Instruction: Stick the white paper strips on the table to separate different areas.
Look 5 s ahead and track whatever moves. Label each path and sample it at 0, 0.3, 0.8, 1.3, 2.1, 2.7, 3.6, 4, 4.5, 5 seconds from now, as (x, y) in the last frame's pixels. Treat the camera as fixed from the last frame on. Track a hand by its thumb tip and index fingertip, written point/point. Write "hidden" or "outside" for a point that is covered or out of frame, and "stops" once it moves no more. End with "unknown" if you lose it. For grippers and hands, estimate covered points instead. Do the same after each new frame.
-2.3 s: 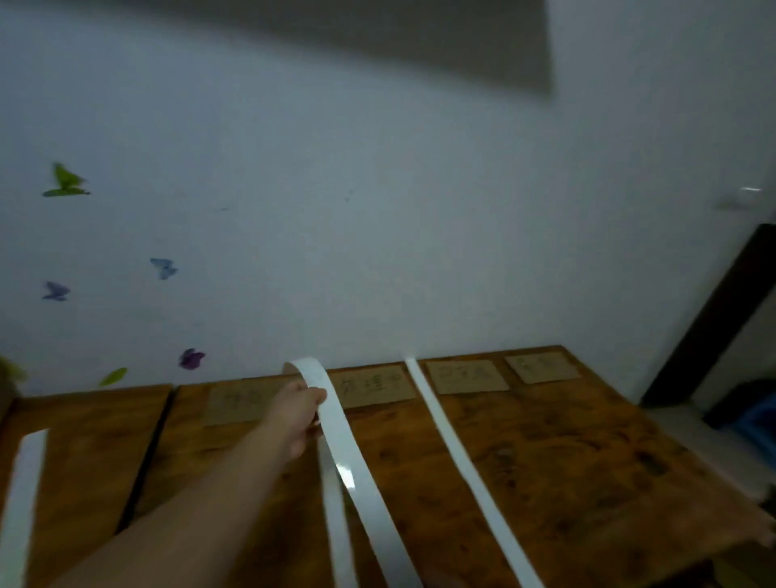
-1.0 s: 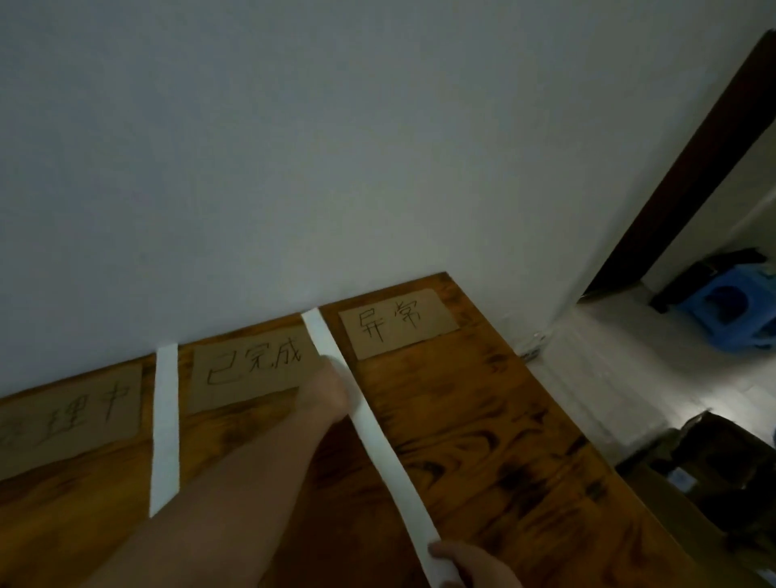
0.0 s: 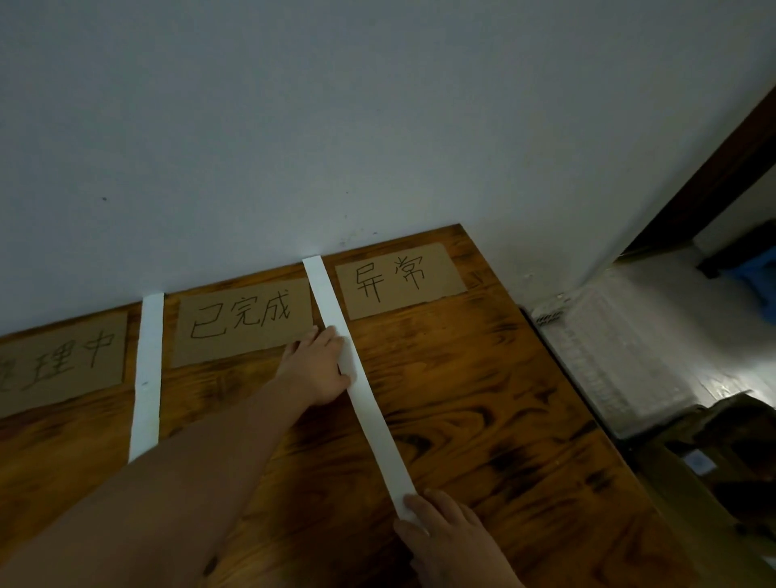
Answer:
white paper strip: (372, 422) (368, 415) outside stops
left hand: (352, 371)/(344, 327) (335, 374)/(321, 325) (158, 466)/(130, 384) outside unknown
right hand: (411, 571)/(399, 544) (394, 529)/(377, 485) (319, 508)/(327, 432) outside outside outside outside outside outside outside

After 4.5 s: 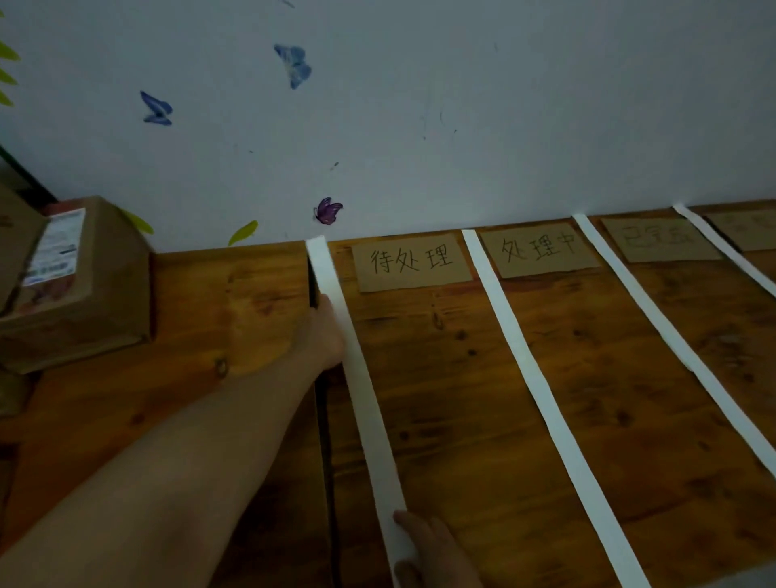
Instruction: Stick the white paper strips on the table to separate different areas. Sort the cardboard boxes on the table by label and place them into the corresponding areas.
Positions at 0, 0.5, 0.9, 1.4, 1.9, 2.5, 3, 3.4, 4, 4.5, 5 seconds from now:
white paper strip: (366, 412) (359, 407) (171, 331) stops
left hand: (336, 337)/(327, 296) (356, 341)/(345, 307) (339, 322)/(318, 283) outside unknown
right hand: (389, 534)/(387, 478) (418, 552)/(411, 529) (382, 453)/(383, 391) (262, 388)/(284, 275) unknown

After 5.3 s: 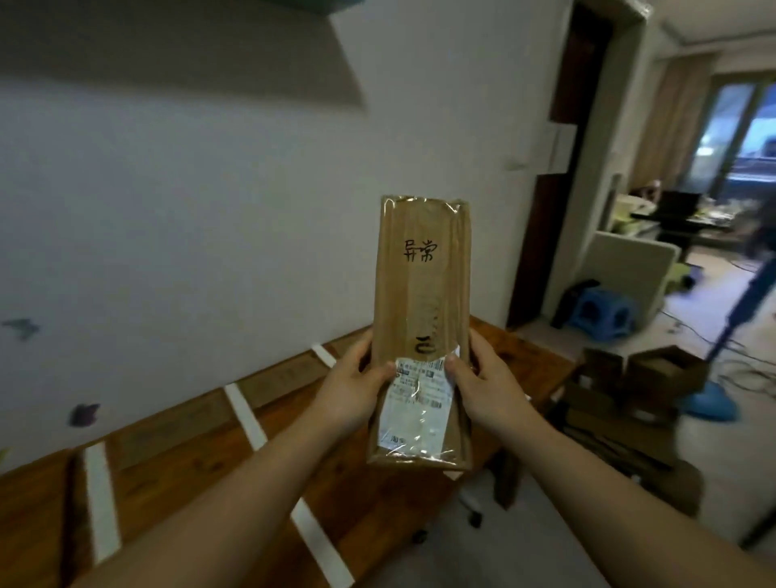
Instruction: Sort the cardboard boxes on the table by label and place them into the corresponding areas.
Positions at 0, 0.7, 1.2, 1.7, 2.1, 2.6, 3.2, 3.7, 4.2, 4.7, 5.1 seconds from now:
long cardboard box with handwritten characters: (421, 333) (489, 301) (475, 310) (491, 334) (488, 344) (491, 353) (486, 346) (454, 332) stops
left hand: (398, 354)/(394, 318) (482, 296)/(473, 285) (486, 298)/(473, 293) (506, 318)/(495, 318) (501, 323)/(487, 322) (505, 338)/(488, 331) (508, 347)/(486, 327) (457, 333)/(450, 315) (452, 319)/(424, 311) (339, 375)/(281, 363) outside
right hand: (445, 347)/(443, 322) (504, 289)/(501, 283) (492, 294)/(486, 294) (514, 311)/(506, 313) (508, 322)/(503, 325) (510, 325)/(500, 317) (509, 324)/(501, 319) (484, 316)/(475, 311) (467, 296)/(453, 290) (373, 328)/(350, 312) (148, 424)/(123, 385)

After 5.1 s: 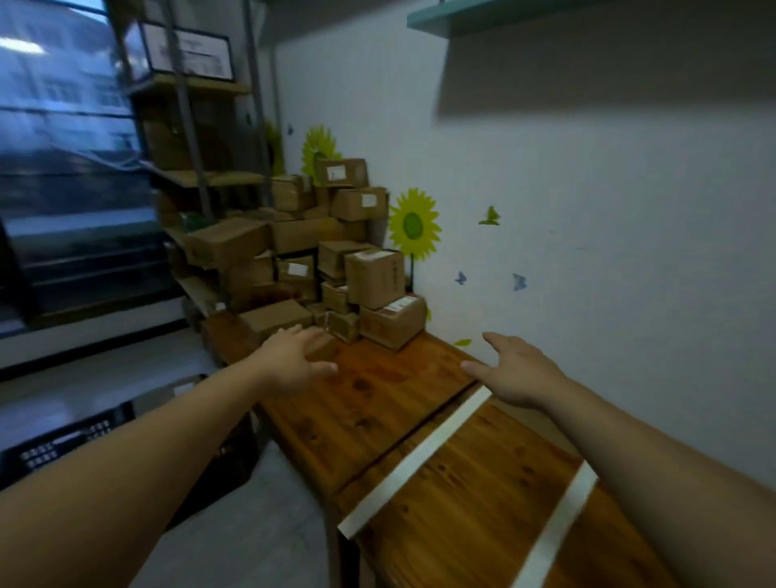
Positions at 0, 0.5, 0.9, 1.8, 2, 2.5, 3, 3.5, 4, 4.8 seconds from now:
small cardboard box with white label and red-edged sticker: (375, 278) (375, 278) (370, 274) (397, 219) (406, 214) (471, 239) (509, 289) (494, 435) (494, 436) (528, 418)
left hand: (339, 362)/(324, 325) (307, 255)/(303, 239) (341, 246)/(342, 242) (335, 221)/(329, 201) (339, 220)/(333, 196) (387, 241)/(389, 214) (431, 262)/(439, 248) (451, 399)/(459, 392) (471, 399)/(473, 394) (378, 314)/(382, 305)
right hand: (456, 357)/(480, 331) (353, 269)/(373, 259) (359, 250)/(376, 255) (349, 229)/(357, 214) (355, 228)/(361, 211) (398, 255)/(413, 239) (459, 286)/(480, 271) (487, 423)/(499, 417) (502, 423)/(513, 420) (422, 316)/(443, 311)

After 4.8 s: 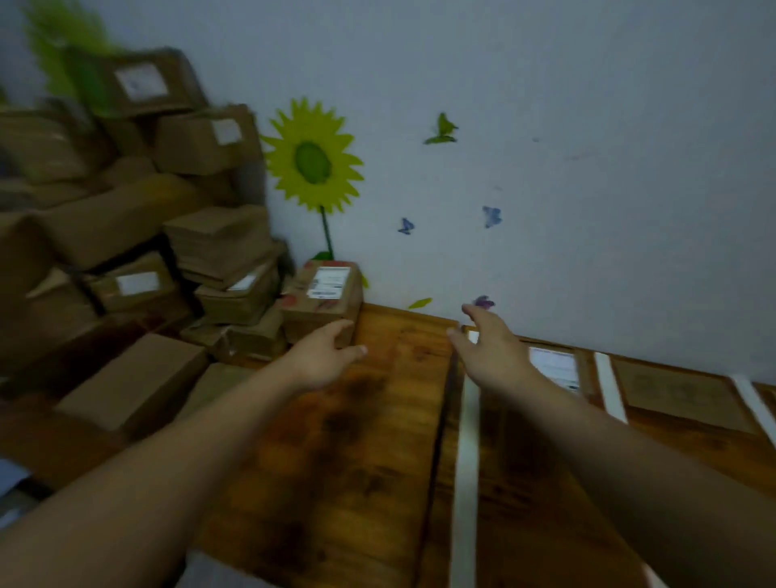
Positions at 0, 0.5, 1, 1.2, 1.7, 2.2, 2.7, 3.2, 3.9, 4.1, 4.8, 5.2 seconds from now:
wide cardboard box with blue-lettered sticker: (18, 261) (18, 261) (18, 261) outside (1, 254) (97, 205) (388, 320) (486, 411) (539, 335) (585, 369) (749, 487) (737, 508)
left hand: (368, 342)/(355, 319) outside outside outside outside outside (121, 267)/(181, 342) (355, 350)/(373, 373) (454, 327)/(453, 286) (533, 352)/(529, 308) outside/(762, 436) outside/(774, 464)
right hand: (448, 324)/(462, 301) (128, 300)/(166, 274) outside/(12, 229) outside outside outside (363, 368)/(345, 349) (644, 516)/(550, 549) (579, 405)/(607, 366) (655, 406)/(682, 375) outside outside

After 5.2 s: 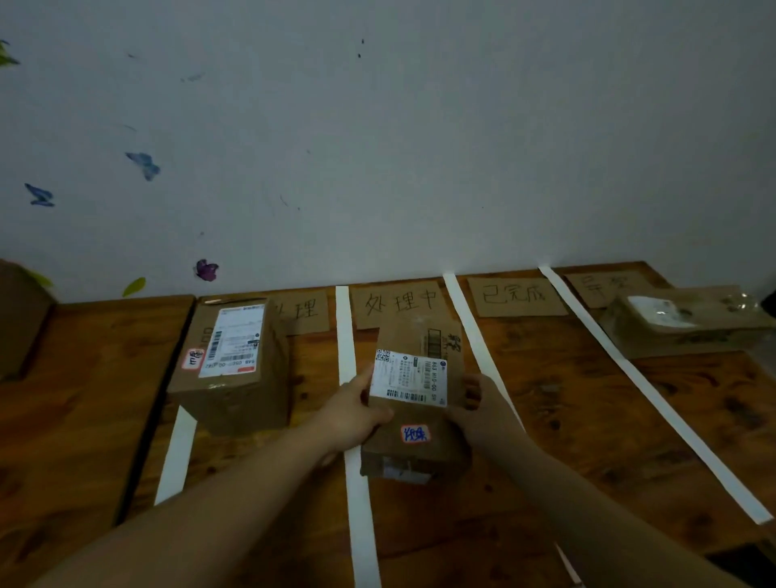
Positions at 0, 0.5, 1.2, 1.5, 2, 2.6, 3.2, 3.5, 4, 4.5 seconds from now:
wide cardboard box with blue-lettered sticker: (415, 394) (416, 386) (421, 380) stops
left hand: (392, 408)/(392, 359) (411, 411)/(399, 368) (243, 385)/(206, 337) outside outside outside outside outside outside outside
right hand: (441, 406)/(455, 375) (450, 388)/(451, 364) (314, 345)/(322, 304) outside outside outside outside outside outside outside

